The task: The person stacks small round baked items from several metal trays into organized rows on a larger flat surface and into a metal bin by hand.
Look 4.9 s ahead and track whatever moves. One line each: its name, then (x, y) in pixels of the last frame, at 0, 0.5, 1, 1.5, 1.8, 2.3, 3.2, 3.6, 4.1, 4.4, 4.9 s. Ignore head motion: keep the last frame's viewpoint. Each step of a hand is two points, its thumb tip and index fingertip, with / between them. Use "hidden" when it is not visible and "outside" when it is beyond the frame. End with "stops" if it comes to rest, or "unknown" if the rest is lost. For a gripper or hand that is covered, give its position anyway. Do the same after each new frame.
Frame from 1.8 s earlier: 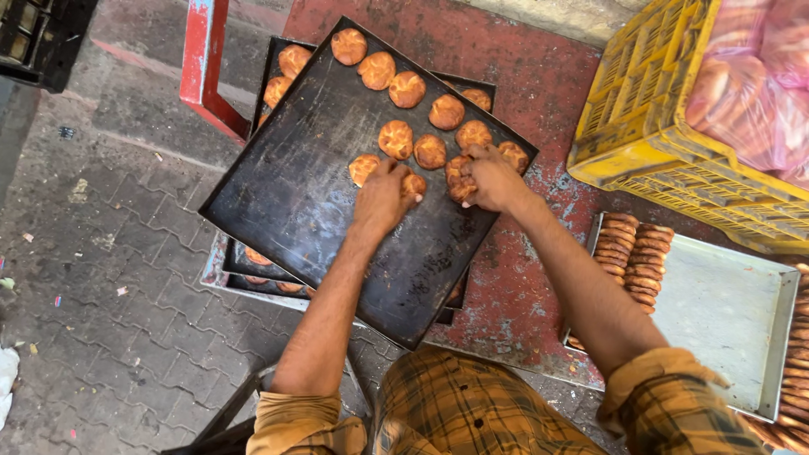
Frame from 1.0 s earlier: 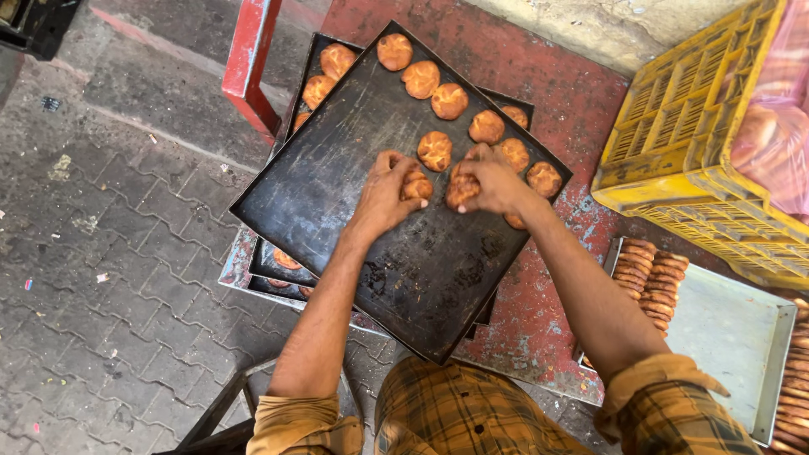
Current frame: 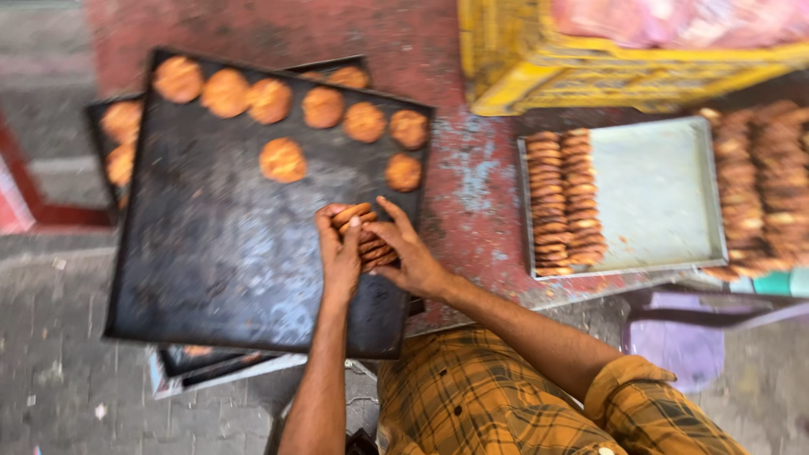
small stack of round biscuits: (355, 220) (377, 220) (361, 230) (403, 228) (481, 232) (494, 250) (485, 232) (477, 237) (608, 237) (626, 206) (597, 164)
small stack of round biscuits: (375, 252) (403, 248) (397, 254) (525, 244) (609, 280) (564, 269) (583, 271) stops
left hand: (347, 216)/(338, 205) (353, 209)/(365, 202) (359, 227)/(344, 221) (379, 218)/(390, 205) (457, 218)/(473, 211) (472, 239)/(480, 227) (472, 221)/(473, 215) (462, 224)/(472, 218) (568, 222)/(583, 209) (561, 216)/(551, 195) (514, 225)/(489, 212)
right hand: (373, 271)/(367, 226) (396, 273)/(389, 215) (400, 279)/(397, 241) (523, 252)/(506, 222) (599, 292)/(588, 276) (545, 302)/(541, 271) (577, 233)/(571, 207) (592, 267)/(591, 245) (590, 264)/(624, 208) (603, 227)/(617, 181) (583, 183)/(603, 141)

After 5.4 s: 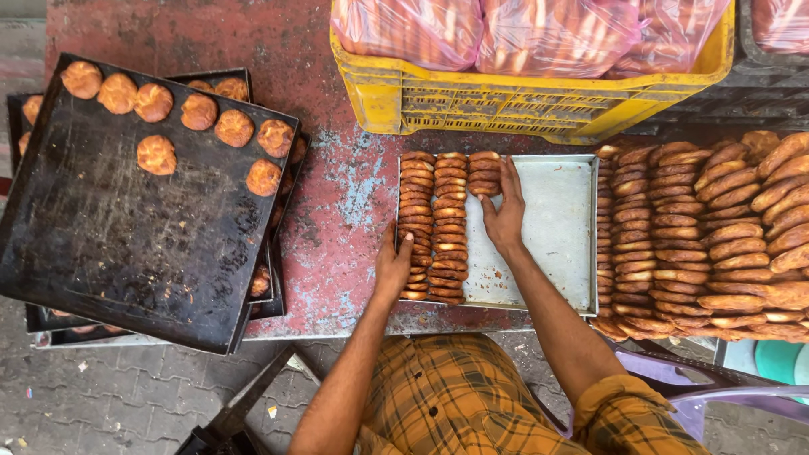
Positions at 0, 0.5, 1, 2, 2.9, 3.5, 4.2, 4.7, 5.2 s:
small stack of round biscuits: (484, 174) (488, 175) (487, 157) stops
long stack of round biscuits: (197, 114) (197, 114) (197, 114) (240, 138) (223, 132) (154, 118) (199, 177) (221, 225) (208, 231)
left hand: (409, 235)/(392, 222) (408, 238)/(401, 223) (385, 240)/(388, 227) (196, 167)/(169, 157) (213, 113)/(188, 90) (187, 184)/(159, 159) (134, 106)/(112, 93) (159, 132)/(137, 112) (220, 232)/(203, 192)
right hand: (480, 197)/(500, 157) (494, 189)/(505, 164) (496, 188)/(514, 165) (269, 140)/(283, 130) (257, 147)/(231, 119) (217, 126)/(194, 96) (221, 199)/(207, 159) (242, 251)/(239, 197) (249, 270)/(237, 227)

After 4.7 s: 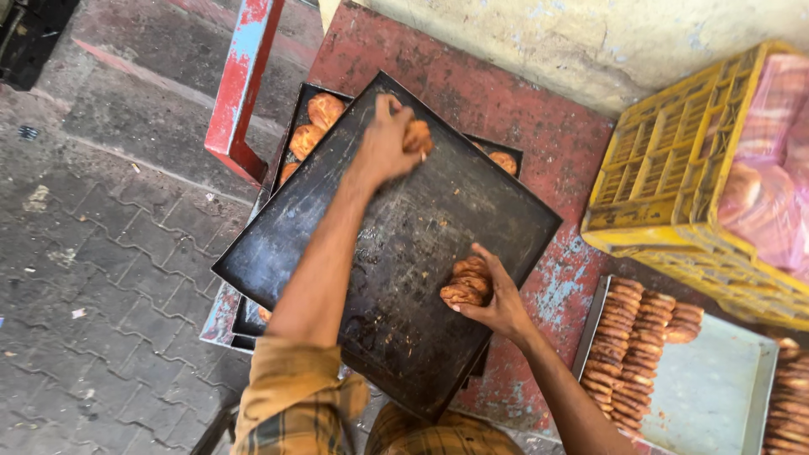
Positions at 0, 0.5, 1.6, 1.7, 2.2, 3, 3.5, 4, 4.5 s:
long stack of round biscuits: (468, 283) (447, 281) (522, 311) (565, 331) (674, 375) (665, 353) (660, 356) (659, 356) (668, 367)
left hand: (422, 155)/(409, 125) (446, 281)/(443, 234) (512, 263)/(522, 268) (563, 284)/(565, 288) (672, 340)/(668, 337) (665, 321)/(680, 307) (670, 388)/(679, 346) (660, 387)/(672, 339) (558, 377)/(538, 351)
right hand: (456, 308)/(472, 254) (441, 323)/(456, 280) (488, 347)/(535, 284) (525, 366)/(578, 304) (647, 400)/(690, 350) (634, 377)/(668, 350) (629, 372)/(653, 347) (632, 376)/(662, 350) (681, 395)/(697, 373)

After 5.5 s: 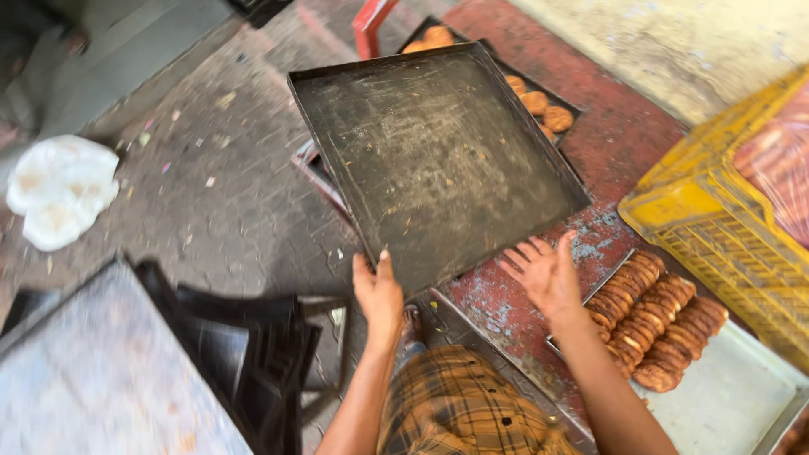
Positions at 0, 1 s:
black baking tray: (436, 158) (114, 433)
left hand: (381, 255)/(373, 247) outside
right hand: (566, 235)/(532, 238) (238, 419)/(243, 402)

